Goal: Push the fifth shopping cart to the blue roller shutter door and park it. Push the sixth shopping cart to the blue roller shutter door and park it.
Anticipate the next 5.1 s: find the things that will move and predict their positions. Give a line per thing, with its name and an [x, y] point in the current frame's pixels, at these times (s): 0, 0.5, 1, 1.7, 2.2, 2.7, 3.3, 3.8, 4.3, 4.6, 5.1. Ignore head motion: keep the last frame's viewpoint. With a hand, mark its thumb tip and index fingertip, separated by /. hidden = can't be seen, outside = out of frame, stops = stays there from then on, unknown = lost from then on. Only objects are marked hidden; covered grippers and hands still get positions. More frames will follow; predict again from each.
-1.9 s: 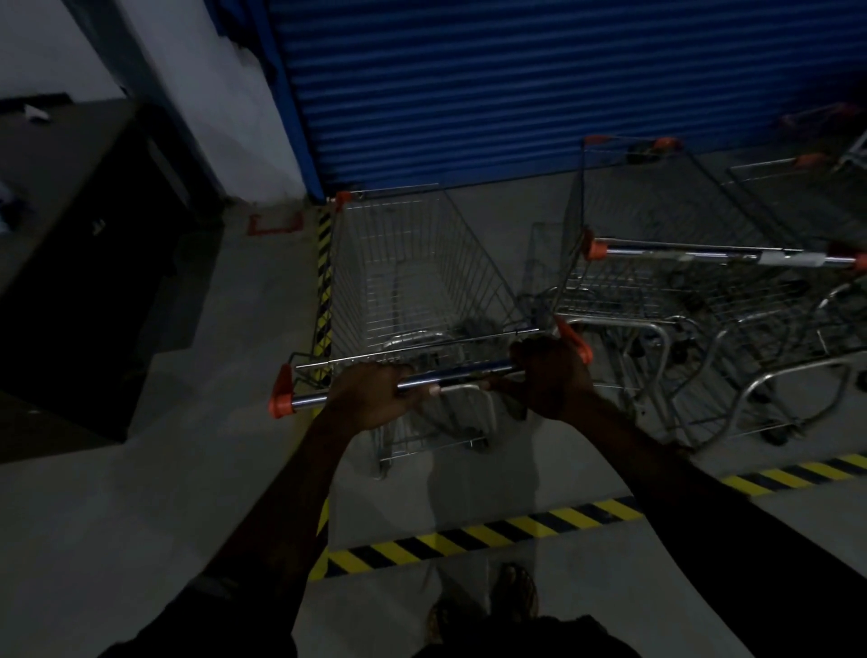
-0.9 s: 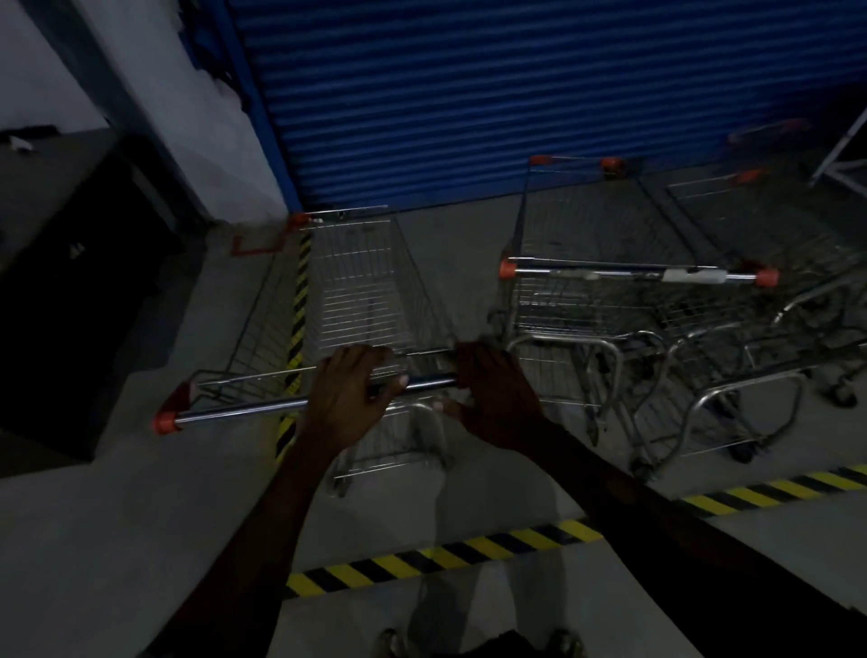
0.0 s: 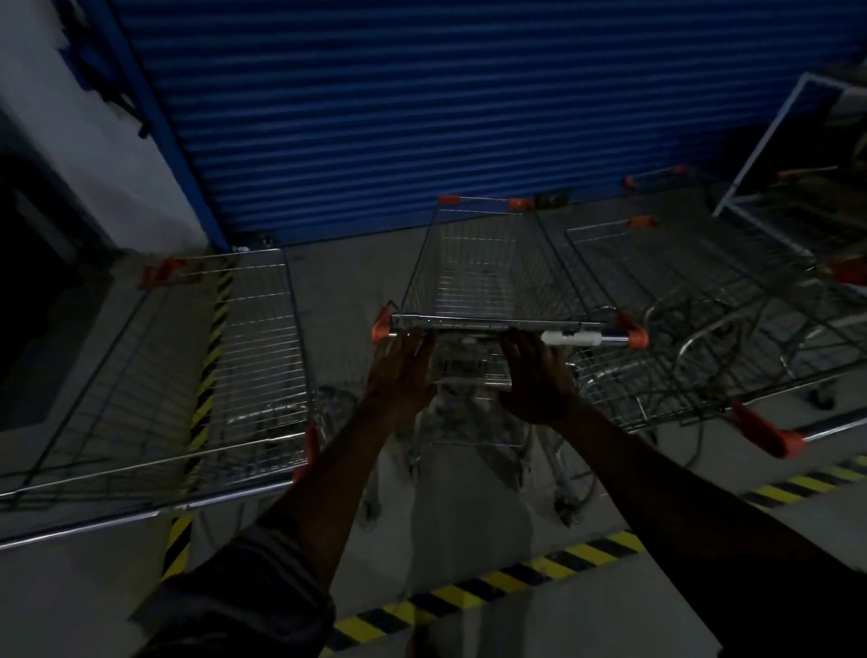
wire shopping cart with white handle sticker: [490, 285] [493, 296] [469, 315] [418, 335] [414, 338] [414, 337] [417, 337] [415, 338] [410, 345] stops
left hand: [431, 399]/[423, 344] [441, 387]/[424, 355] [428, 408]/[421, 407] [391, 464]/[390, 465] [385, 467]/[377, 465] [386, 450]/[376, 442] [388, 451]/[374, 438] [411, 465]/[401, 426] [595, 449]/[577, 402] [785, 446]/[764, 403] [865, 437]/[818, 403]
right hand: [500, 395]/[506, 335] [499, 369]/[505, 344] [496, 388]/[510, 380] [456, 418]/[477, 405] [450, 425]/[472, 408] [450, 425]/[472, 408] [449, 432]/[469, 414] [465, 433]/[473, 395] [609, 438]/[606, 384] [771, 410]/[754, 383] [865, 392]/[850, 363]

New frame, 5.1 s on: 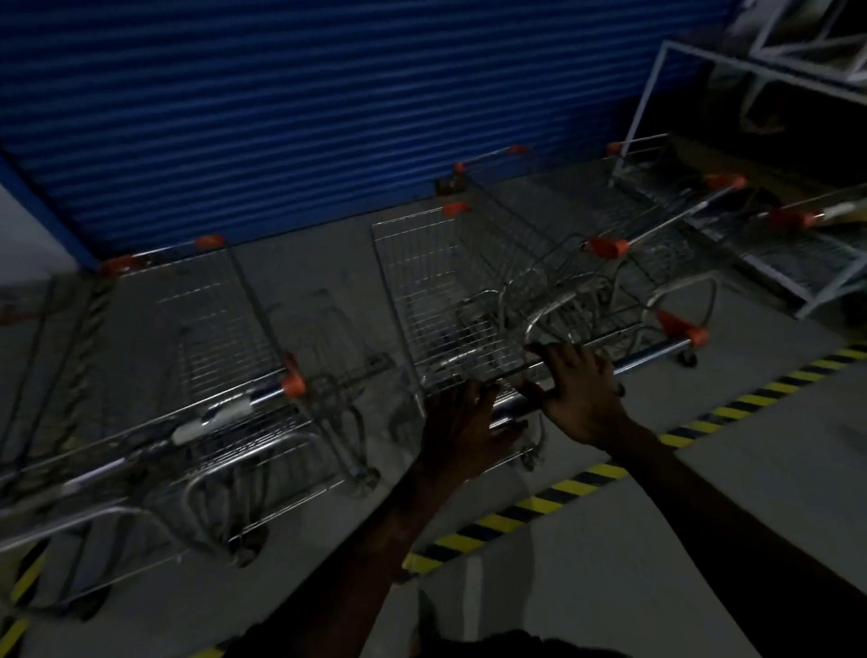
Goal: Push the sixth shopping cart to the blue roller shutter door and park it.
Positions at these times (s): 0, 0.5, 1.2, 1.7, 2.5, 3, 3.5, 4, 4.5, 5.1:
wire shopping cart with plain chrome handle: [481, 319] [469, 314] [424, 297] [379, 291] [392, 285] [390, 288] [388, 289] [385, 287] [387, 281] [401, 279]
left hand: [516, 427]/[496, 394] [520, 406]/[507, 394] [447, 380]/[438, 370] [372, 370]/[366, 357] [369, 370]/[360, 358] [356, 396]/[326, 355] [336, 396]/[322, 372] [328, 395]/[318, 364] [385, 371]/[364, 345] [535, 328]/[522, 299]
right hand: [520, 380]/[530, 348] [561, 391]/[567, 374] [484, 361]/[494, 344] [406, 352]/[429, 339] [404, 352]/[431, 337] [407, 355]/[433, 341] [374, 365]/[388, 349] [371, 367]/[383, 347] [400, 369]/[399, 335] [567, 318]/[557, 292]

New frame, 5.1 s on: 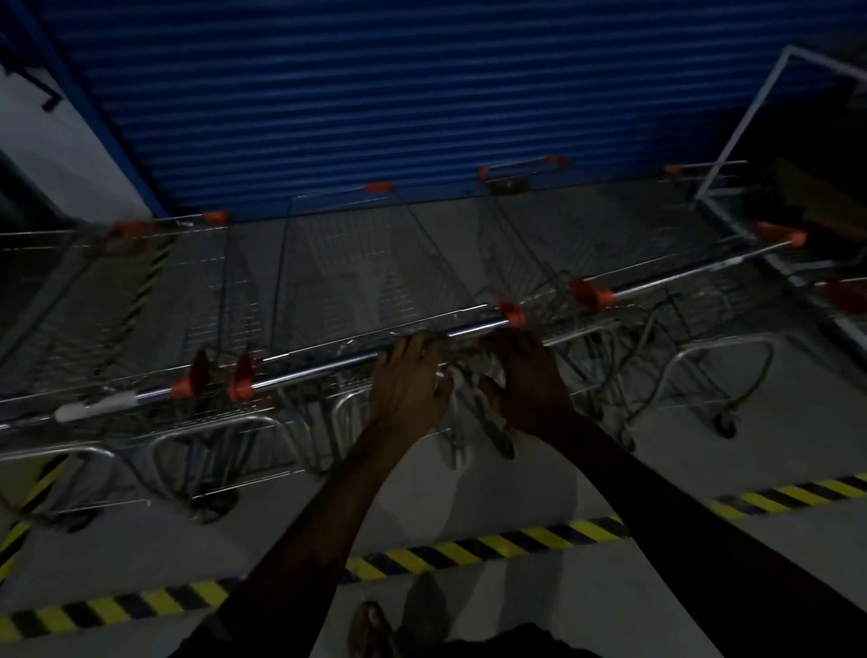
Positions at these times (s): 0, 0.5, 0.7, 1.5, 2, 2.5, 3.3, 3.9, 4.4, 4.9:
wire shopping cart with plain chrome handle: [359, 292] [359, 292] [364, 287] [376, 292] [376, 296] [370, 293] stops
wire shopping cart with orange corners: [583, 251] [583, 251] [583, 246] [579, 254] [561, 277] [558, 271] [557, 266] stops
left hand: [449, 380]/[444, 343] [500, 350]/[495, 314] [524, 326]/[519, 289] [530, 342]/[524, 289] [516, 368]/[515, 307] [517, 356]/[515, 299] [555, 347]/[549, 312] [525, 352]/[508, 298] [520, 358]/[512, 306] [547, 350]/[529, 314]
right hand: [487, 377]/[490, 342] [558, 324]/[552, 296] [576, 318]/[577, 279] [558, 301]/[564, 310] [519, 358]/[521, 343] [527, 342]/[520, 326] [570, 345]/[565, 328] [558, 345]/[567, 335] [550, 337]/[551, 339] [553, 345]/[550, 321]

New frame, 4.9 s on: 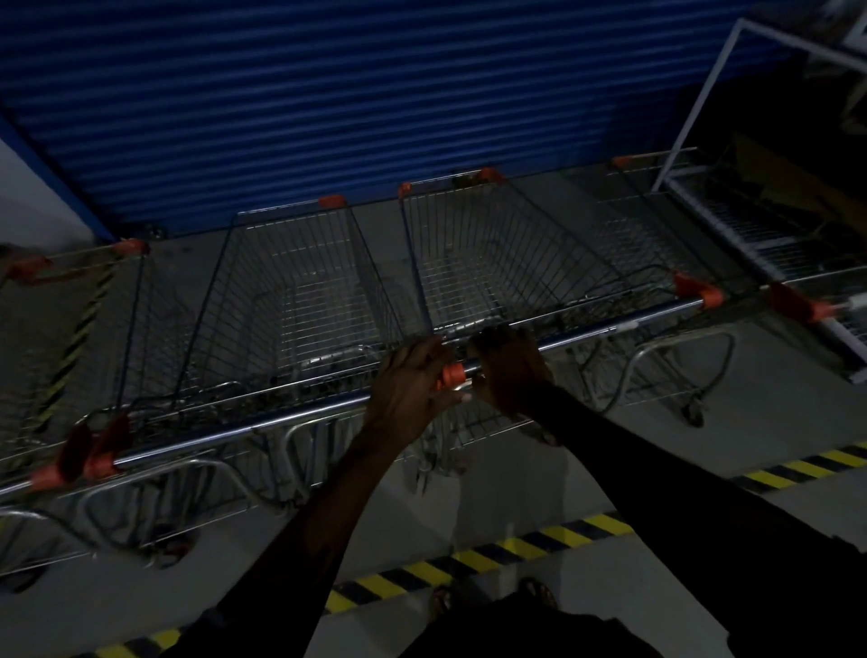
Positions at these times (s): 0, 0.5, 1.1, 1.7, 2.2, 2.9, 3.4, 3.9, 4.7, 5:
wire shopping cart with orange corners: [494, 275] [499, 275] [500, 277] [504, 278] [501, 284] [501, 284] [501, 284] [501, 284] [531, 277] [542, 276]
wire shopping cart with white-taped handle: [738, 247] [738, 247] [738, 247] [738, 247] [738, 247] [744, 246] [729, 242] [731, 237] [725, 231] [736, 228]
left hand: [467, 395]/[451, 352] [481, 377]/[501, 347] [510, 373]/[488, 359] [582, 362]/[541, 330] [696, 333]/[680, 282] [838, 326]/[814, 299] [770, 321]/[755, 296] [776, 317]/[752, 299] [740, 331]/[728, 276] [743, 331]/[735, 282]
right hand: [479, 383]/[477, 355] [552, 383]/[536, 341] [595, 352]/[601, 336] [610, 336]/[604, 322] [717, 303]/[714, 279] [852, 284]/[829, 286] [803, 289]/[786, 301] [792, 291]/[782, 298] [790, 290]/[767, 294] [793, 288]/[765, 296]

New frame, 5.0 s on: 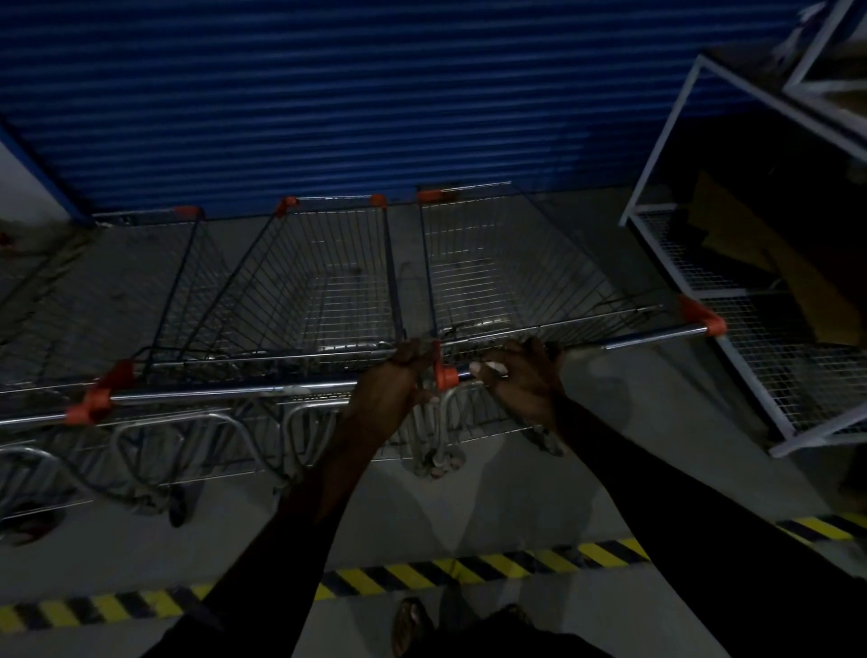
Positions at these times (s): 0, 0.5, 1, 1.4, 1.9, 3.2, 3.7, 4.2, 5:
wire shopping cart with plain chrome handle: [99, 332] [99, 332] [99, 332] [99, 332] [99, 332] [99, 332] [99, 332] [99, 332] [73, 334]
wire shopping cart with orange corners: [314, 312] [313, 309] [316, 309] [312, 309] [312, 308] [298, 316] [298, 316] [298, 316] [285, 316]
left hand: [428, 401]/[432, 347] [449, 401]/[448, 369] [447, 401]/[448, 367] [378, 402]/[369, 365] [361, 396]/[373, 373] outside outside outside [39, 434]/[71, 414]
right hand: [476, 362]/[483, 364] [478, 387]/[487, 372] [484, 383]/[496, 373] [465, 394]/[481, 367] [453, 389]/[471, 372] outside/[172, 644] outside [30, 475]/[57, 447] [121, 433]/[132, 390]

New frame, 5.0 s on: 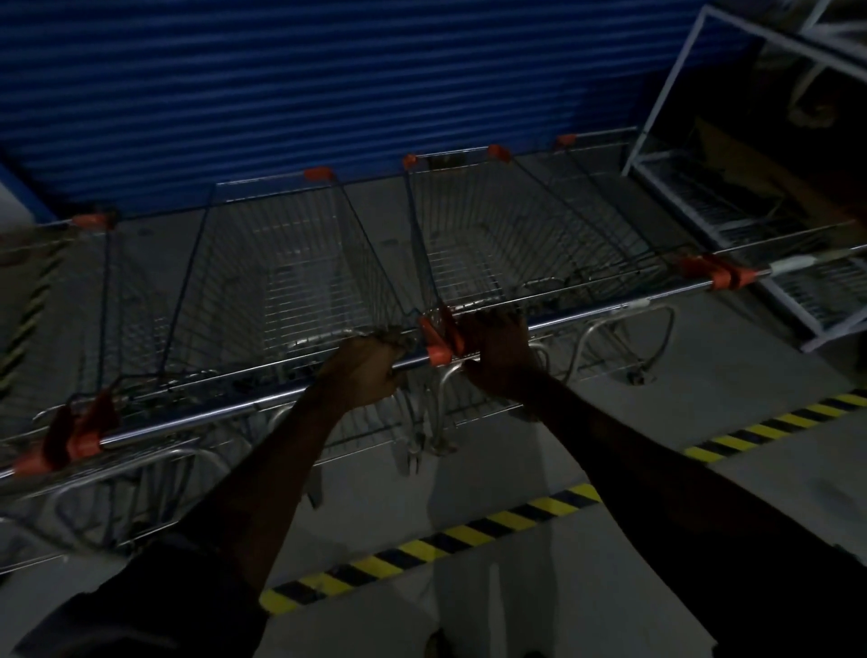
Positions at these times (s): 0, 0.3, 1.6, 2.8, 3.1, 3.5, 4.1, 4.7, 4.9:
wire shopping cart with plain chrome handle: [278, 305] [284, 299] [291, 301] [361, 292] stops
wire shopping cart with orange corners: [504, 258] [498, 254] [495, 257] [505, 258] [516, 253] [537, 255] [533, 257] stops
left hand: [394, 381]/[398, 363] [390, 385]/[391, 370] [396, 384]/[400, 367] [626, 334]/[592, 300] [617, 322]/[599, 304] [631, 319]/[613, 303] [633, 325]/[621, 304] [633, 335]/[626, 311] [635, 335]/[621, 309]
right hand: [462, 371]/[454, 330] [453, 361]/[446, 326] [453, 374]/[457, 334] [684, 315]/[663, 304] [663, 311]/[661, 295] [679, 312]/[667, 300] [688, 308]/[673, 301] [695, 310]/[672, 309] [699, 310]/[691, 298]

